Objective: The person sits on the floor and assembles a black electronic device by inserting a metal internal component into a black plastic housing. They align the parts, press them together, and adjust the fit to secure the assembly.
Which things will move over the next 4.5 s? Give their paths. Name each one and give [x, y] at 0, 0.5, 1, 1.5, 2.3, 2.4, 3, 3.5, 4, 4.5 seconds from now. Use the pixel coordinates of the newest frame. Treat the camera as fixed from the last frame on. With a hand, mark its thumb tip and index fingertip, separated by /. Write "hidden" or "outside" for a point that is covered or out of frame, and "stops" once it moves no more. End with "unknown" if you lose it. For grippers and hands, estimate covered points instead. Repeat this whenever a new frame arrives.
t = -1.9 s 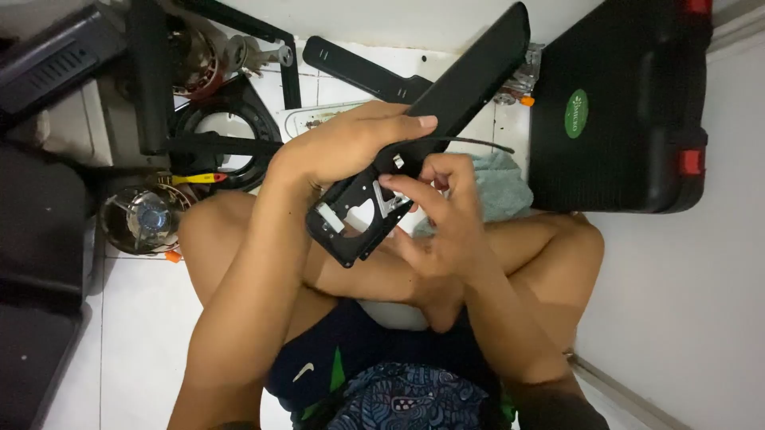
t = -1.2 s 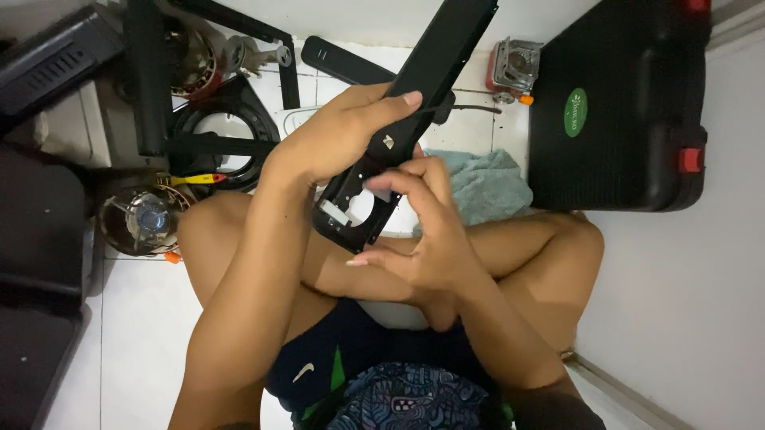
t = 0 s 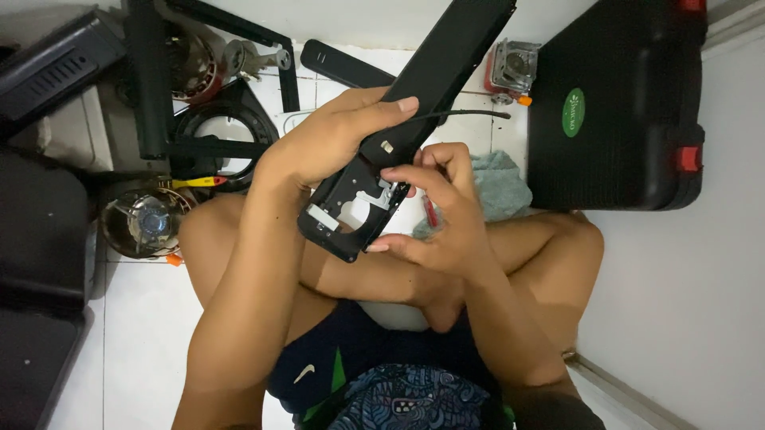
left hand: [404, 100]/[420, 112] [406, 101]/[418, 127] [410, 107]/[420, 133] [415, 111]/[424, 130] [417, 115]/[426, 124] [416, 114]/[424, 124] [409, 113]/[422, 125] [412, 114]/[423, 127] [413, 115]/[425, 124] [420, 109]/[429, 125]
right hand: [367, 247]/[386, 173] [357, 260]/[372, 199] [358, 251]/[373, 202] [375, 203]/[396, 171] [401, 172]/[397, 165] [403, 173]/[400, 165] [406, 175]/[390, 173] [406, 176]/[396, 168] [403, 179]/[393, 173] [412, 173]/[399, 165]

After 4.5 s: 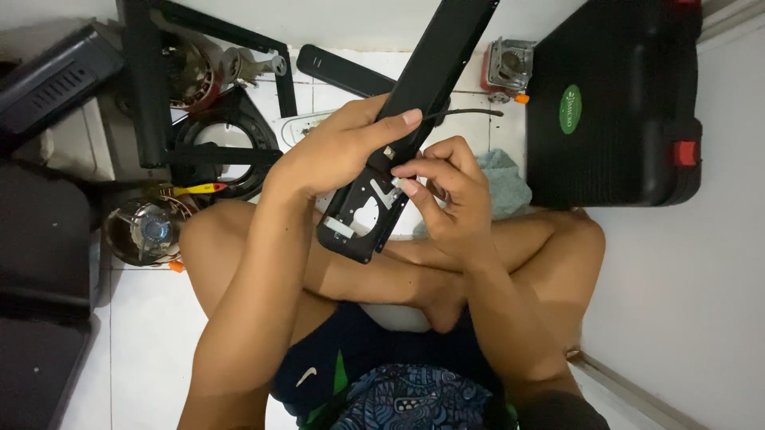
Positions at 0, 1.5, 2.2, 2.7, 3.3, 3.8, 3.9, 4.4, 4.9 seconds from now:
long black panel with wire and metal lever: [412, 112] [406, 105] [416, 113] [410, 114] [430, 120] [439, 119] [449, 116] stops
left hand: [413, 111]/[423, 127] [396, 104]/[421, 108] [413, 118]/[439, 108] [407, 115]/[431, 122] [397, 117]/[417, 123] [379, 85]/[396, 88] [329, 71]/[365, 77] [358, 134]/[327, 122] [353, 139]/[326, 123]
right hand: [406, 175]/[394, 168] [375, 206]/[383, 188] [393, 214]/[407, 196] [388, 210]/[397, 205] [470, 147]/[450, 151] [444, 144]/[450, 155] [455, 140]/[461, 152] [442, 149]/[452, 149] [443, 151]/[450, 145]

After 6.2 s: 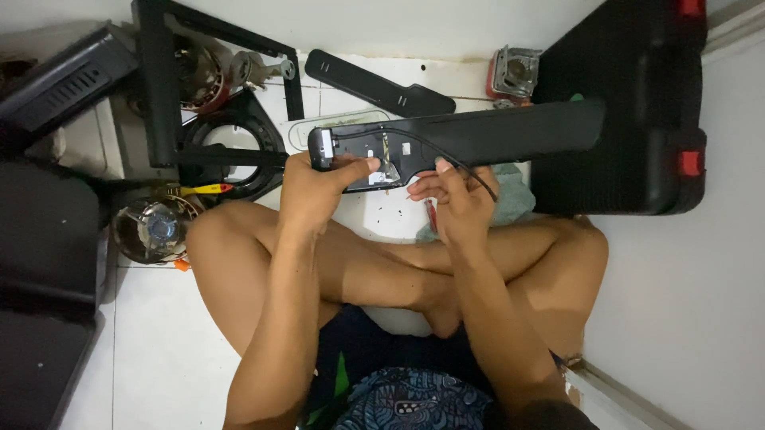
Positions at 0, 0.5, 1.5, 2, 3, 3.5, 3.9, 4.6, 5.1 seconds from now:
long black panel with wire and metal lever: [454, 139] [454, 135] [454, 136] [430, 126] stops
left hand: [378, 160]/[360, 165] [364, 155]/[356, 170] [361, 176]/[367, 158] [359, 155]/[365, 149] [367, 154]/[374, 146] [370, 153]/[377, 143] stops
right hand: [443, 163]/[444, 169] [448, 159]/[450, 158] [443, 167]/[450, 160] [399, 175]/[437, 135] [405, 166]/[405, 156] stops

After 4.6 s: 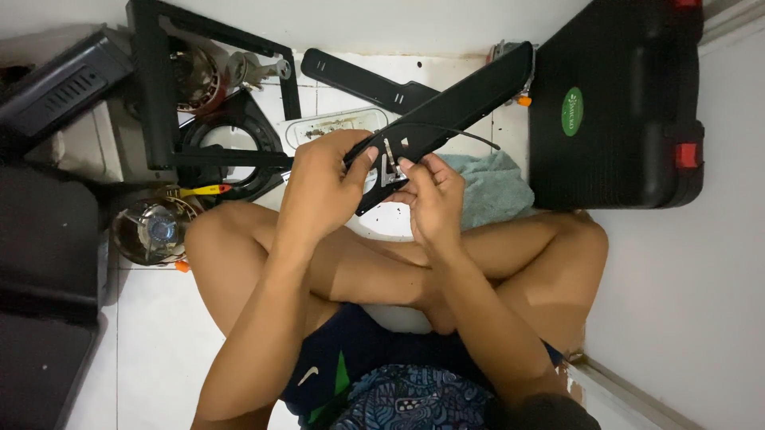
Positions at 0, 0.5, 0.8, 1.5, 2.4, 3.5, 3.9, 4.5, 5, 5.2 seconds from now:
long black panel with wire and metal lever: [433, 122] [429, 122] [420, 113] [412, 93] [433, 107] [444, 109] [441, 106] stops
left hand: [368, 152]/[374, 140] [365, 150]/[370, 138] [355, 145]/[358, 133] [345, 161]/[351, 148] [393, 197]/[398, 182] [386, 187]/[392, 169] [386, 186]/[391, 168] [386, 187]/[390, 170] stops
right hand: [405, 164]/[404, 157] [403, 162]/[403, 153] [417, 156]/[404, 148] [422, 168]/[406, 150] [450, 178]/[428, 150] [422, 177]/[427, 166] [423, 176]/[429, 166] [419, 173]/[422, 166] stops

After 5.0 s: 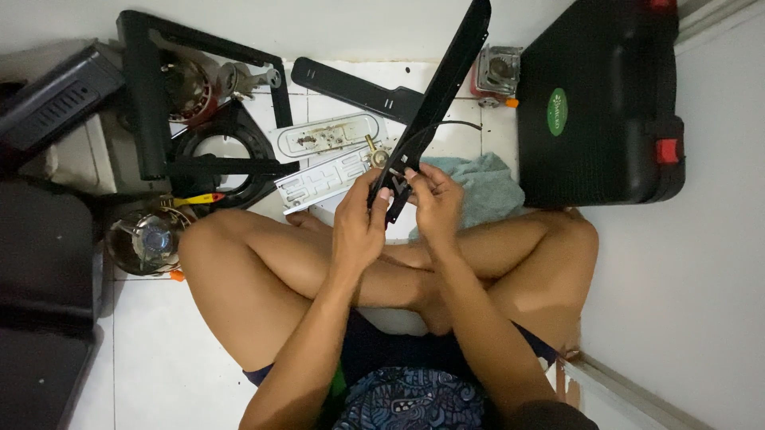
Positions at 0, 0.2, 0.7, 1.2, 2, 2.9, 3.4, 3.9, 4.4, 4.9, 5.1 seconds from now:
long black panel with wire and metal lever: [430, 110] [429, 110] [442, 115] [455, 141] [459, 140] [448, 132] [398, 152] [389, 161] [407, 157] stops
silver metal tray with brass gas valve: [333, 176] [333, 176] [333, 176] [341, 174] [351, 157] [408, 223] [442, 299] stops
left hand: [382, 191]/[386, 175] [380, 192]/[384, 176] [358, 177]/[368, 161] [373, 193]/[349, 155] [373, 187]/[351, 134] [443, 203]/[370, 200] [467, 272]/[413, 258] [476, 285]/[422, 264] [422, 287]/[414, 289] [399, 167]/[420, 157] [398, 163]/[430, 171]
right hand: [410, 172]/[414, 165] [411, 175]/[414, 168] [435, 182]/[438, 170] [461, 198]/[457, 187] [468, 201]/[469, 190] [469, 188]/[467, 178] [426, 204]/[427, 188] [416, 206]/[417, 191] [430, 201]/[430, 191] [425, 198]/[425, 187] [421, 204]/[421, 190]

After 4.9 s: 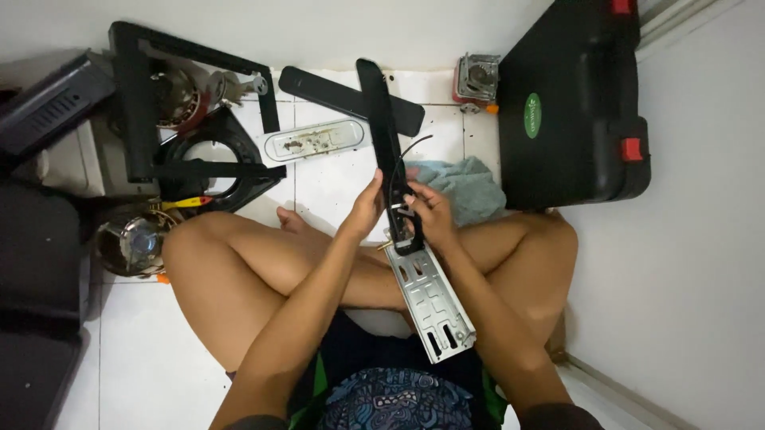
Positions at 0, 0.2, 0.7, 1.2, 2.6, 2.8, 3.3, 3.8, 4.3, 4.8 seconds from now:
long black panel with wire and metal lever: [388, 155] [385, 155] [357, 143] [343, 142] [308, 111] [304, 116] [285, 115] [289, 114] [295, 119] [310, 113]
silver metal tray with brass gas valve: [428, 296] [428, 296] [428, 296] [428, 296] [455, 222] [456, 221] [479, 202] [511, 191] [527, 194] [505, 177]
left hand: [380, 167]/[402, 157] [379, 163]/[411, 171] [348, 154]/[383, 144] [339, 159]/[362, 140] [291, 112]/[326, 98] [291, 125]/[331, 114] [272, 119]/[322, 121] [276, 127]/[309, 99] [275, 135]/[321, 102] [288, 126]/[336, 117]
right hand: [408, 197]/[408, 187] [404, 204]/[404, 190] [432, 220]/[428, 207] [413, 315]/[448, 276] [452, 257]/[502, 203] [452, 251]/[528, 215] [482, 202]/[501, 200] [560, 219]/[555, 175] [600, 225]/[589, 176] [499, 191]/[587, 182]

